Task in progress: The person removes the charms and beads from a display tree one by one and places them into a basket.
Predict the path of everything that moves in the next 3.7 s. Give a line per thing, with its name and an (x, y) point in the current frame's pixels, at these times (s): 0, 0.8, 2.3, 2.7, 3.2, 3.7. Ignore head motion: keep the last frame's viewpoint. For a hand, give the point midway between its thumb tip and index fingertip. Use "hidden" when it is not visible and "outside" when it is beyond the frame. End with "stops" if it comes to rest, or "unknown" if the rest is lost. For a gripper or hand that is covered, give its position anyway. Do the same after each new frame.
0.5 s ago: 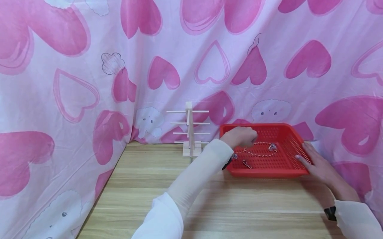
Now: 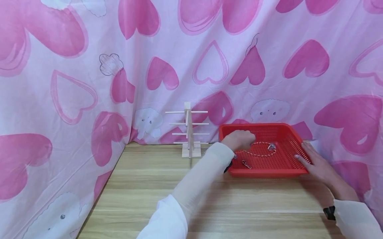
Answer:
left hand: (252, 151) (251, 155) (247, 158) (246, 158) (237, 154) (223, 152)

